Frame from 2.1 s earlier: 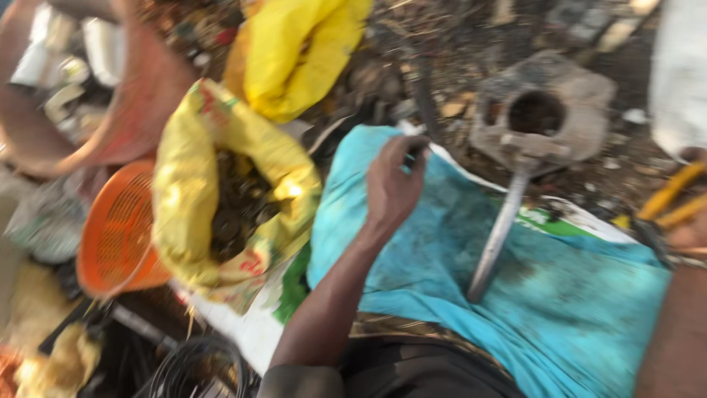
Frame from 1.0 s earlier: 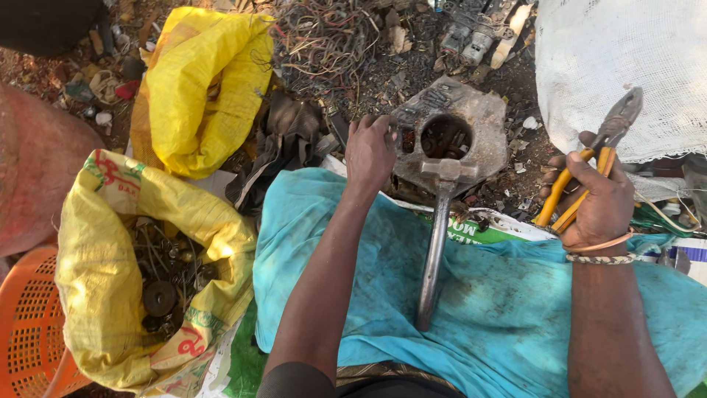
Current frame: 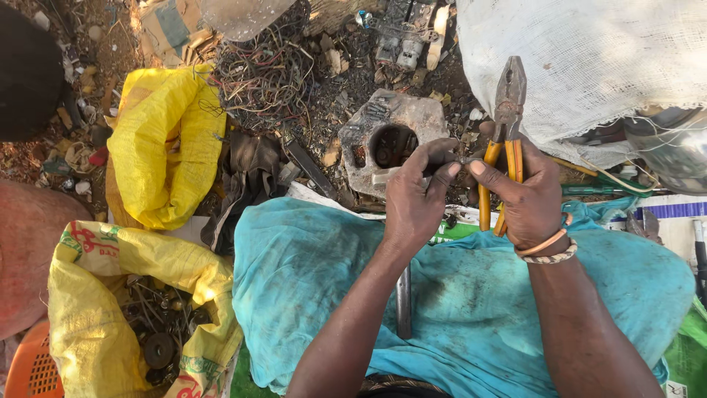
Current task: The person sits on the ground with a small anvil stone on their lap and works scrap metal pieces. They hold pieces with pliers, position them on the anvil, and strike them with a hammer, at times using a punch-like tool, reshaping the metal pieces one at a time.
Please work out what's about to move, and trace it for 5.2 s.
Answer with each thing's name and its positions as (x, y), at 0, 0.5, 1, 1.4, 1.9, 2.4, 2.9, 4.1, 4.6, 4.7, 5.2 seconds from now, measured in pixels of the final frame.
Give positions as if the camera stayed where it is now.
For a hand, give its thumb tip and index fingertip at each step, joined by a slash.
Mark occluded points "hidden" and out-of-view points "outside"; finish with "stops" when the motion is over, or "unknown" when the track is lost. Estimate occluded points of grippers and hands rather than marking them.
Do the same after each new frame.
yellow-handled pliers: (505, 135) (519, 131) (507, 138) (509, 140) (505, 142) (497, 148) (505, 145) (471, 175) stops
steel-handled hammer: (403, 271) (403, 271) (403, 271) (403, 271) (403, 271) (403, 271) (403, 271) (434, 251) (447, 247) (452, 243) (455, 244)
small scrap metal piece: (462, 160) (471, 159) (465, 160) (456, 170) (455, 168) (456, 169) (376, 180) (462, 165) (461, 168) stops
left hand: (455, 166)/(451, 144) (464, 174)/(459, 151) (458, 185)/(472, 161) (445, 185)/(448, 172) (450, 177)/(452, 163) (447, 182)/(449, 170) (376, 183)/(372, 175) (453, 178)/(460, 169) stops
right hand: (473, 168)/(484, 132) (482, 155)/(493, 125) (476, 162)/(485, 134) (472, 167)/(485, 139) (466, 172)/(480, 142) (466, 170)/(473, 147) (487, 160)/(512, 150) (486, 232)/(512, 188) (481, 232)/(511, 191) (482, 232)/(513, 193) (478, 229)/(509, 188)

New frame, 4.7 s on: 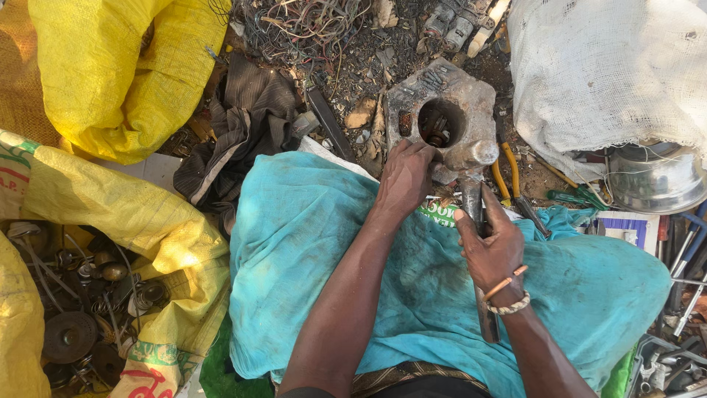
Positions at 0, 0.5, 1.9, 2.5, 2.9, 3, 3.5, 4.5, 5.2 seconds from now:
yellow-handled pliers: (504, 159) (504, 159) (504, 159) (504, 159) (504, 159) (504, 159) (504, 159) (486, 157) (464, 180)
small scrap metal piece: (437, 156) (434, 157) (433, 151) (431, 151) (438, 153) (437, 152) (449, 173) (423, 158) (429, 150)
left hand: (428, 166)/(437, 161) (426, 163)/(433, 158) (427, 160)/(429, 155) (423, 160)/(431, 154) (433, 158)/(428, 150) (432, 158)/(427, 152) (440, 176)/(441, 170) (419, 164)/(420, 148) (422, 154)/(429, 150)
right hand: (456, 217)/(484, 186) (456, 213)/(484, 181) (450, 208)/(474, 177) (451, 211)/(477, 181) (462, 205)/(460, 192) (459, 208)/(453, 196) (457, 182)/(462, 175) (482, 170)/(495, 163) (463, 212)/(460, 200)

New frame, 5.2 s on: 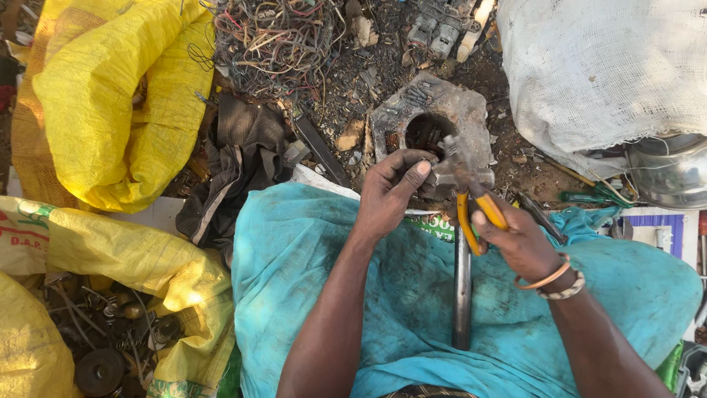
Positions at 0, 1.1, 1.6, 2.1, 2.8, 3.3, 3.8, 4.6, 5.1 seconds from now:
yellow-handled pliers: (468, 190) (492, 196) (494, 205) (514, 203) (495, 203) (468, 197) (457, 192) (460, 187) (477, 179)
small scrap metal piece: (432, 160) (458, 148) (463, 156) (484, 160) (466, 165) (436, 160) (424, 150) (420, 149) (401, 147)
left hand: (425, 166)/(433, 159) (449, 148)/(455, 154) (455, 153)/(456, 175) (469, 165)/(466, 174) (457, 165)/(457, 174) (427, 150)/(436, 176) (413, 141)/(420, 174) (418, 145)/(424, 163) (398, 148)/(406, 172)
right hand: (477, 217)/(475, 203) (483, 217)/(497, 181) (486, 220)/(501, 189) (502, 219)/(521, 188) (480, 218)/(495, 191) (458, 213)/(473, 185) (447, 207)/(459, 180) (449, 204)/(461, 176) (460, 196)/(466, 173)

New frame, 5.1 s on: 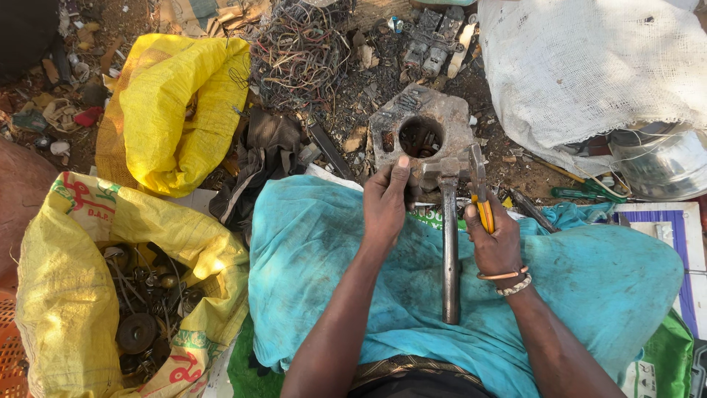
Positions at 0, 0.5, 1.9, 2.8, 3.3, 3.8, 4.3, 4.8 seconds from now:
yellow-handled pliers: (482, 192) (482, 218) (455, 223) (450, 221) (447, 224) (449, 227) (477, 204) (502, 214)
small scrap metal piece: (408, 161) hidden (432, 181) (427, 177) (422, 180) (423, 178) (402, 177) (406, 178)
left hand: (405, 162)/(413, 184) (21, 312)/outside (424, 186)/(428, 171) (424, 183)/(422, 177) (419, 182)/(412, 179) (416, 177)/(415, 196) (401, 179)/(408, 171) (403, 181)/(404, 171)
right hand: (466, 209)/(474, 188) (499, 192)/(494, 198) (446, 235)/(438, 219) (445, 235)/(449, 205) (442, 238)/(447, 208) (441, 238)/(450, 210) (470, 218)/(467, 202) (503, 213)/(501, 210)

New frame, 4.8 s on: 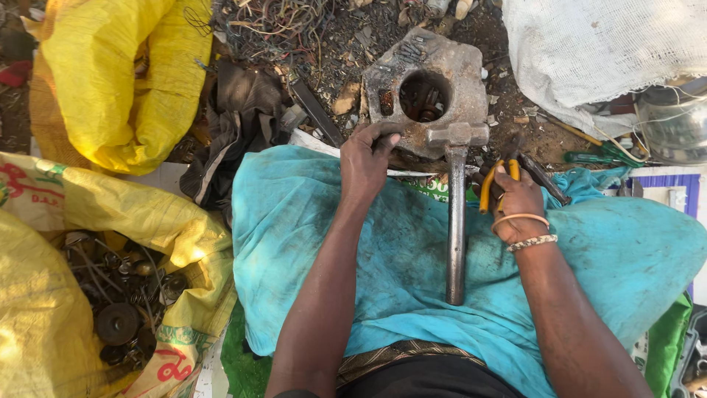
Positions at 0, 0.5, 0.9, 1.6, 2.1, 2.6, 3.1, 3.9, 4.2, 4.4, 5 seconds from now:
yellow-handled pliers: (505, 172) (505, 176) (500, 178) (486, 175) stops
steel-handled hammer: (456, 201) (456, 201) (456, 201) (456, 201) (456, 201) (456, 201) (456, 201) (466, 203) (463, 196) (462, 195) (445, 192)
small scrap metal piece: (400, 134) (402, 137) hidden hidden hidden hidden hidden (428, 150) (437, 150) (440, 150) (442, 154)
flat dark metal bar: (316, 112) (316, 112) (316, 112) (311, 102) (324, 90) (331, 86) (325, 116) stops
left hand: (396, 137)/(398, 126) (399, 139)/(403, 127) (396, 137)/(397, 123) (323, 109)/(308, 100) (338, 108)/(317, 93) (338, 102)/(326, 93) (408, 140)/(422, 129) (417, 162)/(427, 150) (424, 163)/(431, 150) (428, 163)/(438, 142) (439, 165)/(445, 93)
right hand: (500, 169)/(497, 165) (496, 183)/(505, 171) (492, 185)/(507, 166) (508, 185)/(535, 162) (519, 174)/(540, 155) (520, 177)/(538, 158) (502, 178)/(483, 184) (469, 201)/(453, 209) (474, 209)/(465, 209) (475, 209)/(468, 208) (464, 213)/(474, 184)

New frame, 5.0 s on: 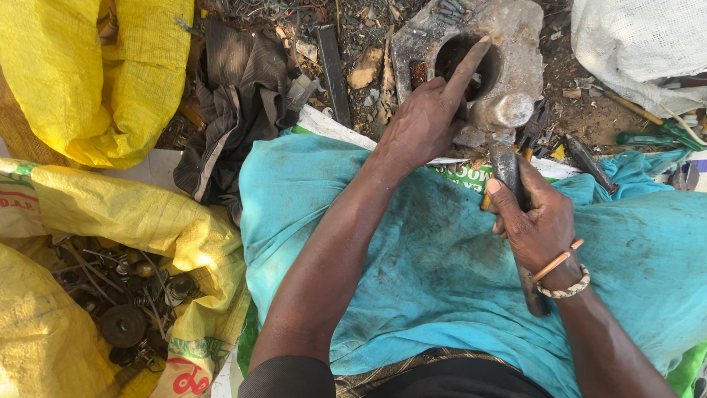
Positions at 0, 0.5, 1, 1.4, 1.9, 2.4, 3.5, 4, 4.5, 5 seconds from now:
small scrap metal piece: (466, 115) hidden hidden hidden hidden hidden (428, 65) (418, 75) (427, 77) (443, 87)
left hand: (460, 127)/(478, 42) (457, 117)/(478, 37) (455, 115)/(481, 37) (452, 118)/(486, 37) (452, 118)/(485, 38) (451, 117)/(485, 35) (424, 74)/(423, 55) (419, 83)/(415, 63) (427, 86)/(423, 65) (438, 94)/(440, 76)
right hand: (490, 185)/(502, 151) (489, 189)/(506, 153) (492, 187)/(510, 153) (495, 184)/(512, 151) (500, 184)/(521, 147) (500, 186)/(517, 151) (483, 182)/(490, 172) (624, 133)/(619, 122) (622, 133)/(616, 117) (630, 133)/(620, 113)

